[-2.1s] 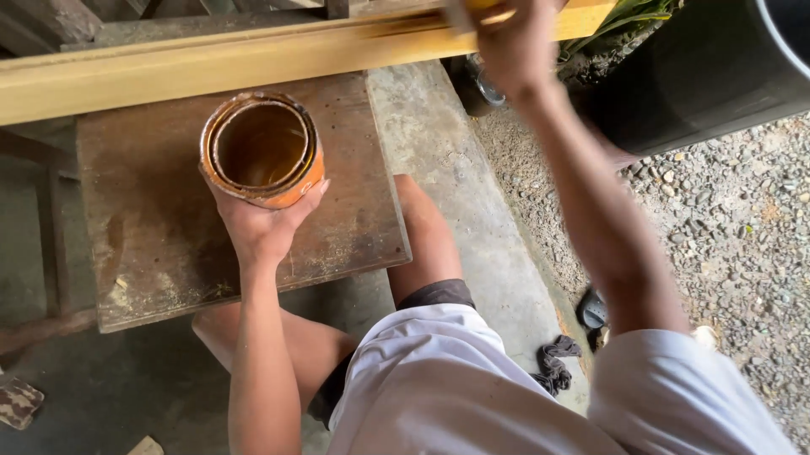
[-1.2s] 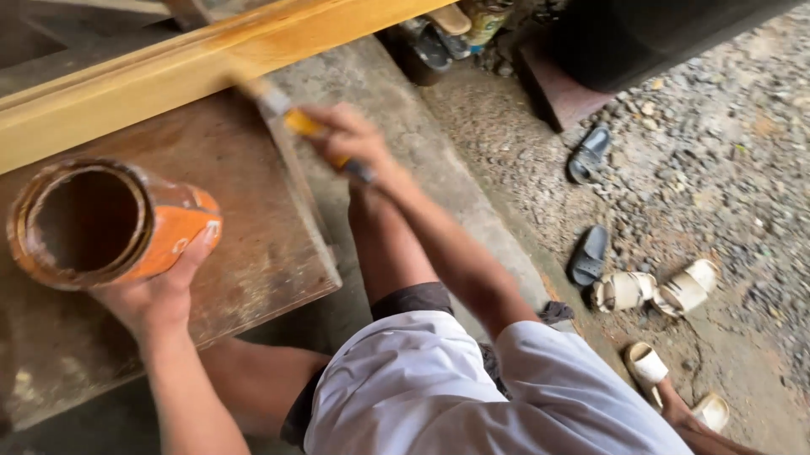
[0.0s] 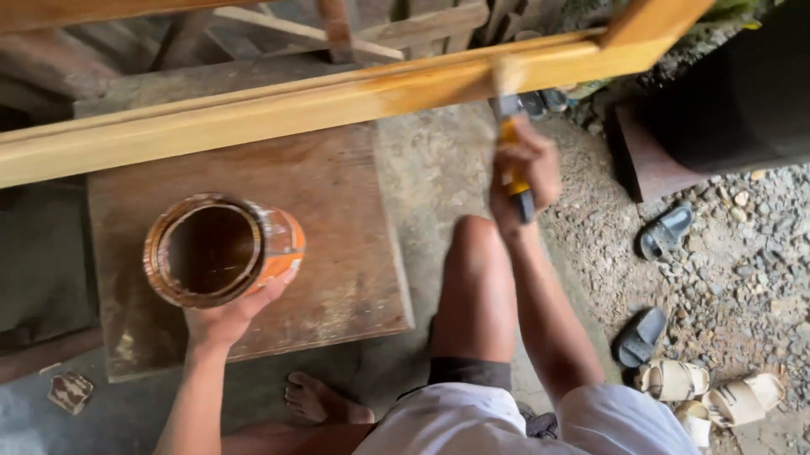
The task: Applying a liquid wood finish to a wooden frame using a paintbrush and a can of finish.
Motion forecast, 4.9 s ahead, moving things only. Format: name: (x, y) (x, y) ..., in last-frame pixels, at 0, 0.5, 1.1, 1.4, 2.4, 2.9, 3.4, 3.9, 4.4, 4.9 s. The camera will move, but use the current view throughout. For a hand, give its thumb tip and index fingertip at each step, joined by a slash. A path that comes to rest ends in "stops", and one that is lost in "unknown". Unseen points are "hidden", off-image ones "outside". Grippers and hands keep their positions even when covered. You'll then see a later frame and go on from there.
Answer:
orange can of wood finish: (221, 250) (230, 238) (214, 245) (211, 256) (224, 260) (215, 270) (224, 261) (260, 287) (243, 281) (218, 251)
yellow-handled paintbrush: (510, 134) (363, 234) (351, 339) (733, 129) outside outside (156, 248) (244, 308) (231, 313) (292, 264)
left hand: (290, 271)/(262, 251) (282, 285)/(219, 221) (257, 293)/(179, 212) (245, 302)/(184, 227) (280, 300)/(240, 239) (263, 317)/(204, 241) (261, 303)/(186, 232) (278, 301)/(206, 246) (268, 297)/(183, 248) (273, 284)/(181, 219)
right hand: (504, 141)/(500, 152) (352, 239)/(354, 245) (337, 324)/(347, 338) (798, 127)/outside unknown

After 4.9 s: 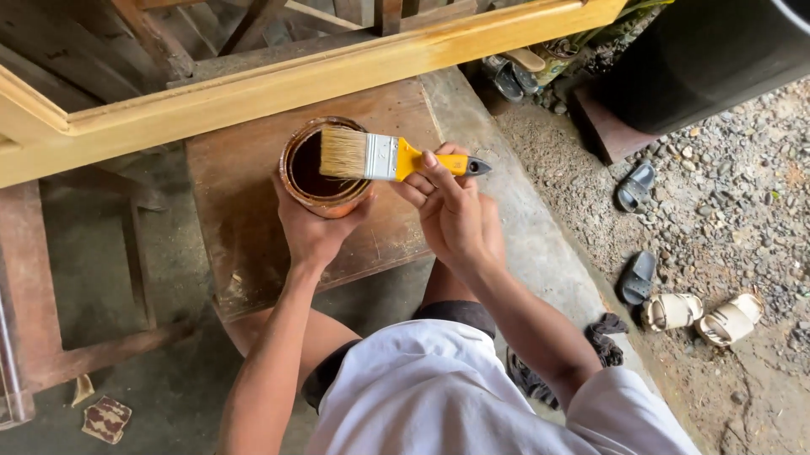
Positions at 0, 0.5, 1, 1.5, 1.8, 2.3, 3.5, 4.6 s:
orange can of wood finish: (324, 174) (325, 174) (317, 184) (309, 206) (302, 205) (292, 213) (298, 211) (307, 204)
yellow-handled paintbrush: (402, 158) (403, 177) (406, 142) outside outside outside outside outside
left hand: (371, 199)/(292, 150) (370, 203)/(298, 156) (355, 220)/(288, 171) (338, 250)/(274, 188) (325, 248)/(267, 186) (325, 251)/(265, 188) (336, 249)/(271, 194) (334, 250)/(270, 187)
right hand: (428, 157)/(434, 151) (413, 196)/(428, 184) (432, 155)/(438, 153) outside outside outside outside outside

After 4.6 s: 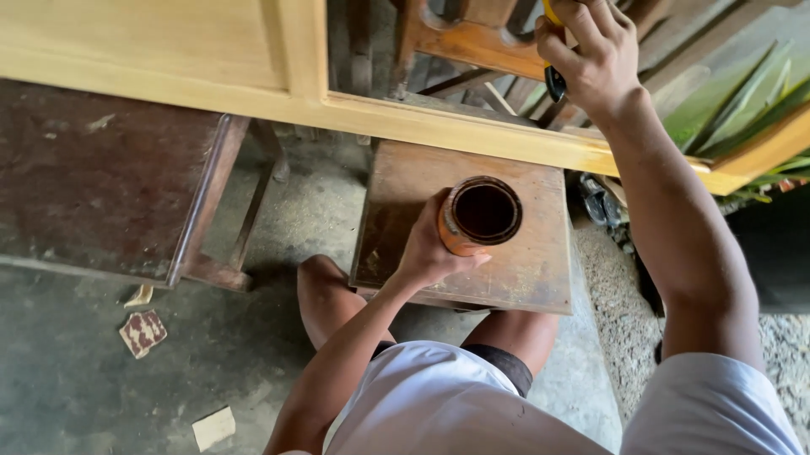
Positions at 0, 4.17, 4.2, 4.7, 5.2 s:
orange can of wood finish: (480, 215) (430, 218) stops
yellow-handled paintbrush: (553, 25) (789, 152) (772, 153) (678, 174) (625, 145)
left hand: (484, 259)/(456, 191) (454, 257)/(423, 210) (453, 258)/(424, 209) (447, 257)/(423, 204) (449, 256)/(419, 204)
right hand: (559, 10)/(556, 42) (805, 151)/(806, 151) (785, 160)/(793, 162) (675, 177)/(697, 172) (622, 144)/(628, 137)

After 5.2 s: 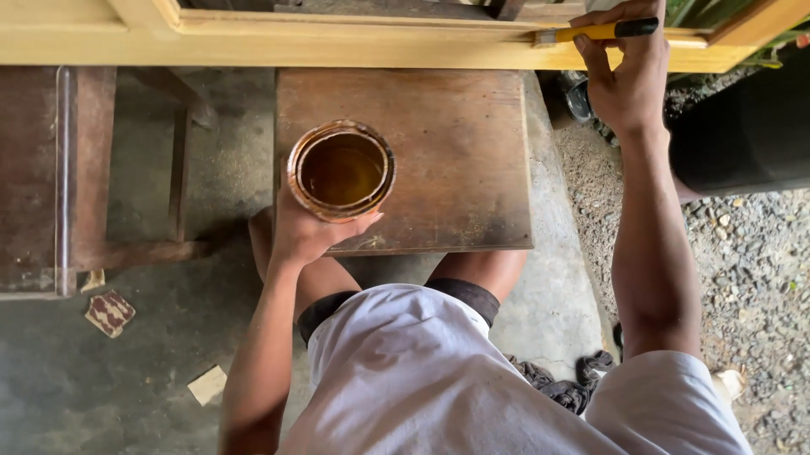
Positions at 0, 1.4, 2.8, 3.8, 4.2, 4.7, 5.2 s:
orange can of wood finish: (340, 172) (354, 171) (348, 171) (351, 171) (353, 190) (357, 193) (350, 180)
yellow-handled paintbrush: (587, 33) hidden outside (525, 41) (355, 180) (359, 169) (412, 126)
left hand: (377, 213)/(330, 154) (362, 219)/(318, 142) (362, 220)/(312, 140) (368, 219)/(316, 142) (371, 223)/(323, 149) (373, 221)/(326, 148) (373, 219)/(312, 143)

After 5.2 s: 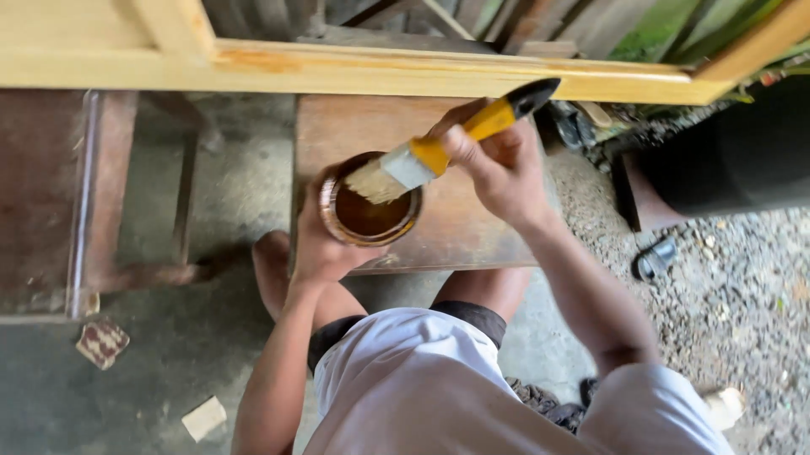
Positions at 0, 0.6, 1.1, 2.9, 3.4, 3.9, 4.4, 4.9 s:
orange can of wood finish: (370, 202) (344, 196) (355, 190) (366, 190) (361, 188) (368, 189) (356, 191) (353, 192)
yellow-handled paintbrush: (437, 150) (632, 76) (570, 65) hidden hidden (470, 44) (529, 58) (631, 60)
left hand: (390, 240)/(334, 167) (385, 233)/(345, 180) (389, 232)/(337, 166) (374, 236)/(328, 163) (378, 240)/(326, 161) (390, 235)/(330, 162) (391, 232)/(338, 167) (387, 232)/(339, 169)
right hand: (451, 133)/(443, 134) (622, 76)/(639, 70) (556, 65)/(565, 63) unknown

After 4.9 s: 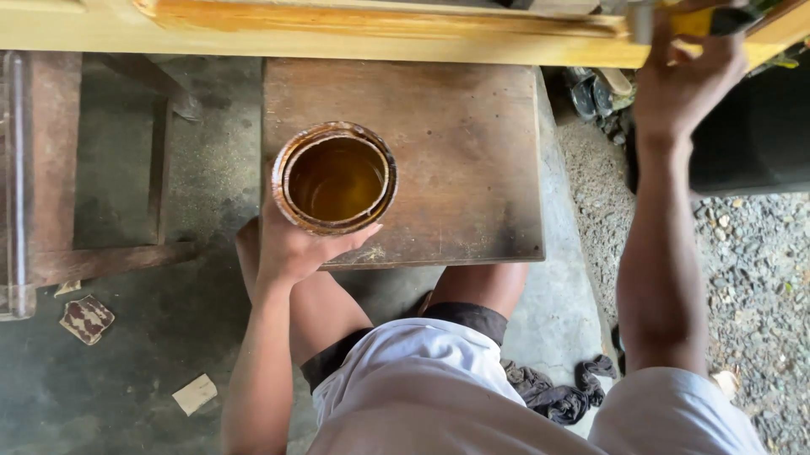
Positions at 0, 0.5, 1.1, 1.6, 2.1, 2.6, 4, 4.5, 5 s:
orange can of wood finish: (334, 179) (349, 180) (330, 183) (324, 184) (350, 186) (348, 187) (314, 190) (346, 172) (346, 172)
yellow-handled paintbrush: (677, 21) (502, 11) (425, 41) (752, 22) (513, 2) outside outside (743, 95) (598, 137)
left hand: (374, 226)/(317, 153) (375, 234)/(310, 153) (371, 227)/(313, 154) (367, 228)/(311, 161) (362, 243)/(306, 155) (367, 239)/(314, 165) (357, 250)/(313, 156) (215, 203)/(198, 221) (305, 228)/(249, 313)
right hand: (654, 16)/outside (525, 11)/outside (421, 51)/(433, 31) (730, 8)/(735, 19) unknown

